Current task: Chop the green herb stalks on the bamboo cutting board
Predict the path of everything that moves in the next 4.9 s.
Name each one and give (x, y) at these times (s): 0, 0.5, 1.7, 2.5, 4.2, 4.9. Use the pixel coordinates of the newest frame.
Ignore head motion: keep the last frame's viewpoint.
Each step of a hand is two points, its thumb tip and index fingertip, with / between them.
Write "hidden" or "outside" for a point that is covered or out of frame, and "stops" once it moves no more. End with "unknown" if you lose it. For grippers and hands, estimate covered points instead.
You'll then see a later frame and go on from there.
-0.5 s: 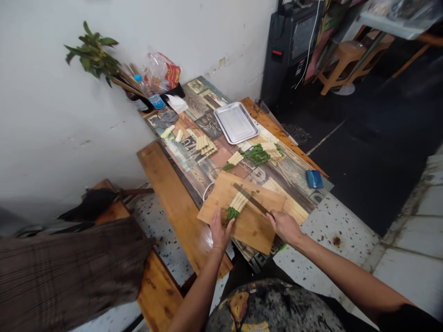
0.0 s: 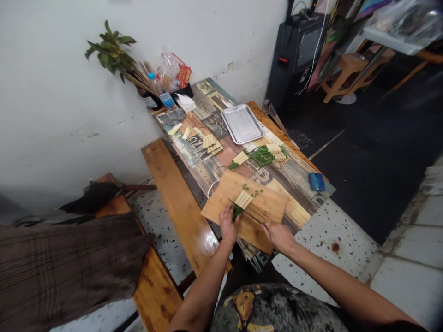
dark cleaver: (247, 213) (249, 218) (277, 204) (282, 199) (286, 206) (293, 221)
skewer of tofu-skin herb rolls: (243, 200) (244, 200) (213, 163) stops
bunch of green herb trimmings: (237, 212) (237, 211) (232, 209) (221, 189) stops
left hand: (238, 213)/(234, 207) (239, 214)/(238, 208) (232, 210)/(233, 209) (222, 189)/(223, 189) (247, 154)/(247, 150) (275, 149)/(280, 143)
right hand: (262, 226)/(266, 231) (261, 225)/(264, 228) (290, 222)/(292, 227) (295, 217)/(297, 210) (301, 226)/(300, 218) (309, 246)/(307, 235)

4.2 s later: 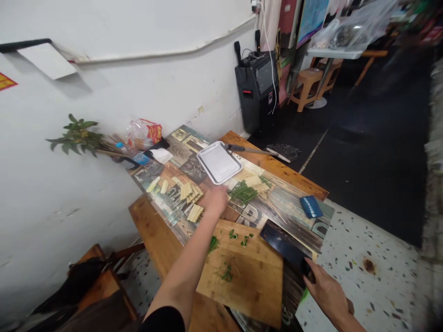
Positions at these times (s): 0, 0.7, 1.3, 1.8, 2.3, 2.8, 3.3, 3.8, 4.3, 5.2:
dark cleaver: (285, 247) (297, 268) (265, 259) (254, 266) (251, 264) (259, 241) (256, 256) (247, 264) stops
skewer of tofu-skin herb rolls: (253, 181) (258, 183) (235, 269) (240, 263) (240, 262) (236, 277) (244, 273) stops
left hand: (226, 196)/(227, 191) (250, 188)/(255, 179) (258, 286)/(261, 267) (240, 271)/(233, 260) (241, 271)/(236, 260) (234, 284)/(242, 261) (243, 292)/(246, 275) stops
right hand: (308, 273)/(305, 259) (326, 305)/(319, 287) (288, 287)/(283, 279) (276, 288)/(277, 288) (269, 279)/(274, 283) (279, 260)/(282, 267) (280, 278)/(284, 282) (270, 269)/(276, 267) (268, 263)/(275, 265) (268, 262)/(276, 265)

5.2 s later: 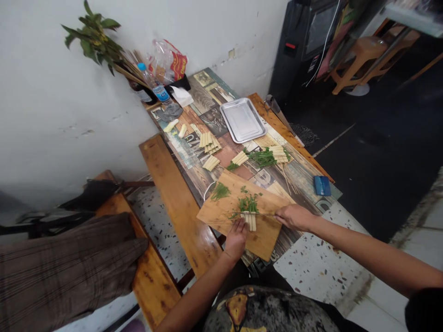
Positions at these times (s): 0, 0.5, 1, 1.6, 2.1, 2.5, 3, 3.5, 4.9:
dark cleaver: (256, 214) (250, 215) (270, 203) (292, 214) (283, 218) (290, 223) (299, 230) (314, 230) (262, 234)
skewer of tofu-skin herb rolls: (248, 221) (249, 223) (247, 221) (235, 199) (217, 159) (222, 158) stops
skewer of tofu-skin herb rolls: (278, 151) (278, 151) (278, 151) (278, 151) (278, 151) (278, 151) (278, 151) (289, 159) (254, 238)
left hand: (242, 233)/(247, 224) (243, 231)/(248, 224) (233, 226)/(238, 216) (226, 214)/(228, 211) (224, 169)/(223, 170) (229, 161)/(227, 161) (290, 169)/(280, 172) (278, 172)/(277, 177) (254, 246)/(253, 236)
right hand: (275, 216)/(280, 220) (267, 218)/(273, 221) (285, 221)/(285, 225) (305, 236)/(303, 241) (296, 240)/(293, 245) unknown

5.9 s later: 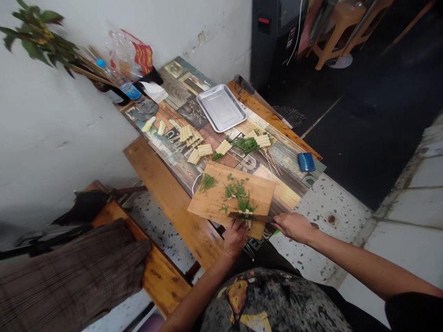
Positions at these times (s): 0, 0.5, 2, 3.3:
dark cleaver: (251, 217) (246, 213) (276, 200) (281, 209)
left hand: (247, 227)/(247, 223) (246, 226)/(247, 223) (250, 197)/(235, 194) (234, 192)/(232, 193)
right hand: (273, 224)/(278, 225) (265, 220)/(270, 221) (290, 219)/(289, 219) (289, 221)/(287, 221)

